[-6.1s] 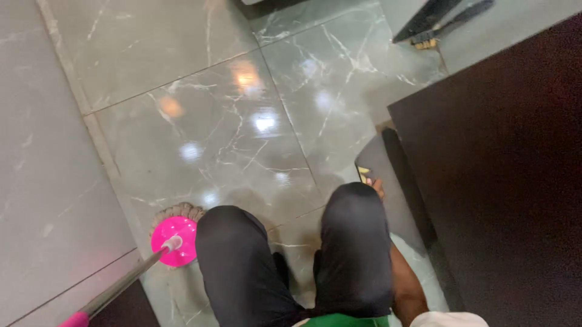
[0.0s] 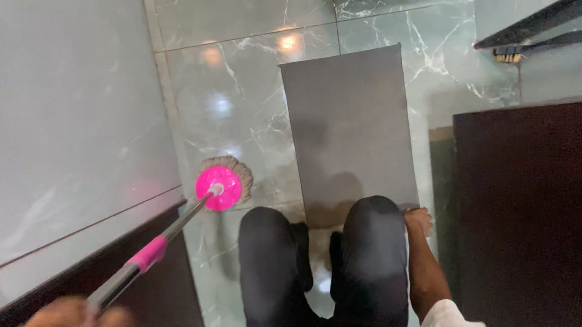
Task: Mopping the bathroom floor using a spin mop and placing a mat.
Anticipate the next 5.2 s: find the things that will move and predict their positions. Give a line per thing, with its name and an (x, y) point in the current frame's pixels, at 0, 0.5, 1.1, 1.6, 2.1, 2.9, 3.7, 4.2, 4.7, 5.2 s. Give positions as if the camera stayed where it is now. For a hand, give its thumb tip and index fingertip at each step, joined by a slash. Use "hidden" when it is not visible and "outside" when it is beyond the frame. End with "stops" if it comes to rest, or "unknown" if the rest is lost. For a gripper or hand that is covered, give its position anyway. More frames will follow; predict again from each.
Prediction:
pink spin mop: (168, 236) outside outside outside outside hidden outside outside outside outside
grey rectangular floor mat: (348, 138) (361, 153) stops
right hand: (407, 206)/(422, 210) (271, 316)/(279, 300) outside outside outside outside outside outside outside outside

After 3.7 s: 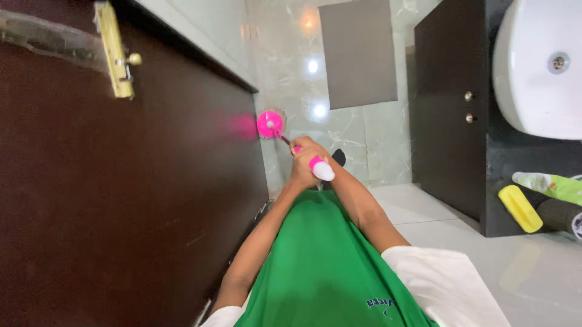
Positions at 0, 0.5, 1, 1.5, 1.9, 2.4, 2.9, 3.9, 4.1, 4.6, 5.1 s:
pink spin mop: (287, 142) (389, 147) (429, 171) (368, 143) (299, 105) (306, 120) (271, 85) (289, 135) (292, 142) (282, 126) (332, 147)
left hand: (328, 160)/(323, 160) (414, 201)/(411, 192) (421, 209)/(421, 202) (372, 173)/(370, 166) (318, 124)/(314, 122) (333, 156)/(326, 157) (287, 126)/(284, 125) (327, 180)/(324, 172) (328, 187)/(325, 180) (310, 170)/(306, 166) (348, 207)/(355, 198)
right hand: (293, 152)/(294, 153) (379, 156)/(377, 159) (399, 177)/(399, 180) (352, 153)/(352, 156) (294, 121)/(294, 123) (298, 139)/(299, 141) (271, 109)/(275, 104) (288, 152)/(287, 153) (286, 158)/(287, 159) (279, 147)/(280, 152) (334, 163)/(332, 169)

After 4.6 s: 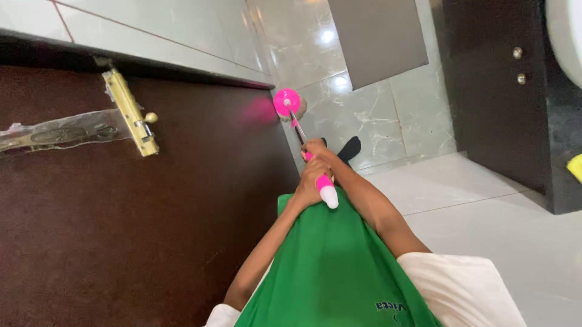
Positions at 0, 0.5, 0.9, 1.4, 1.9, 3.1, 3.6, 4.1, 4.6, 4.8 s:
pink spin mop: (299, 134) (355, 147) (420, 178) (495, 153) (539, 108) (366, 137) (341, 120) (332, 61) (349, 126) (354, 154)
left hand: (334, 182)/(329, 180) (381, 214)/(387, 204) (420, 239)/(433, 234) (458, 208)/(466, 198) (489, 105)/(505, 99) (359, 65)/(363, 77) (344, 30)/(344, 44) outside (392, 49)/(393, 60) (380, 77)/(381, 85)
right hand: (301, 150)/(303, 155) (361, 158)/(359, 165) (416, 184)/(411, 189) (480, 175)/(482, 165) (492, 108)/(484, 105) (346, 123)/(344, 124) (330, 100)/(331, 97) (342, 45)/(336, 35) (366, 96)/(365, 93) (367, 121)/(364, 118)

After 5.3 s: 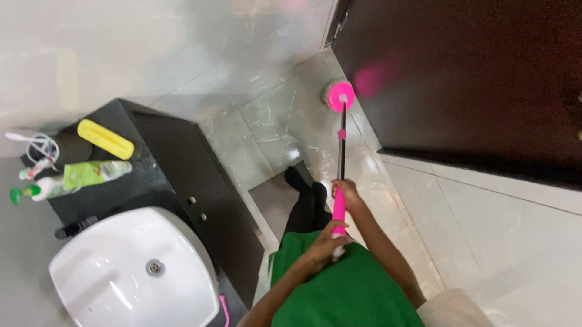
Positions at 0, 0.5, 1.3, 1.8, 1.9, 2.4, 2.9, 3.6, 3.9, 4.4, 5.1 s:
pink spin mop: (342, 154) (333, 191) (243, 203) (274, 201) (289, 199) (346, 222) (379, 247) (345, 270) (300, 227) (233, 213) (236, 207)
left hand: (347, 241)/(345, 227) (311, 256)/(311, 240) (264, 267)/(256, 258) (310, 263)/(295, 242) (318, 264)/(305, 241) (330, 282)/(330, 261) outside/(405, 314) (350, 299)/(350, 297) (303, 279)/(302, 272) (261, 269)/(255, 260) (283, 256)/(264, 242)
right hand: (332, 181)/(334, 184) (316, 209)/(316, 211) (254, 222)/(256, 215) (282, 217)/(285, 217) (292, 215)/(296, 215) (329, 227)/(328, 228) (370, 251)/(373, 251) (339, 253)/(336, 259) (300, 222)/(301, 226) (250, 227)/(250, 225) (257, 219)/(256, 207)

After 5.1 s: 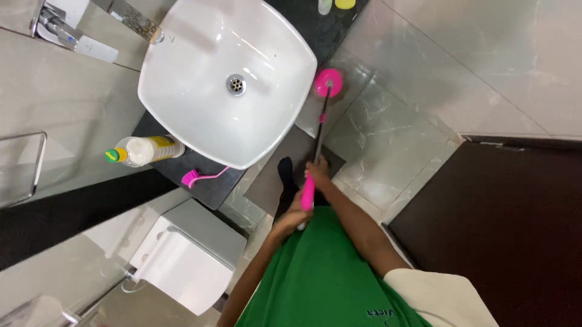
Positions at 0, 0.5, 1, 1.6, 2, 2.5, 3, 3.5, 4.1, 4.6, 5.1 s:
pink spin mop: (319, 138) (320, 118) (253, 197) (211, 252) (227, 230) (218, 246) (220, 237) (211, 226) (223, 260) (222, 246) (220, 261)
left hand: (312, 208)/(309, 183) (315, 175)/(308, 159) (255, 262)/(252, 246) (228, 309)/(220, 294) (260, 272)/(250, 250) (237, 304)/(228, 290) (251, 295)/(243, 279) (248, 266)/(242, 258) outside/(242, 315) (255, 299)/(242, 285) (257, 316)/(249, 306)
right hand: (307, 159)/(315, 152) (312, 139)/(313, 139) (254, 224)/(261, 216) (226, 270)/(226, 259) (246, 234)/(250, 231) (238, 258)/(240, 242) (241, 254)/(240, 242) (236, 249)/(237, 233) (244, 285)/(244, 265) (242, 267)/(240, 250) (249, 281)/(248, 269)

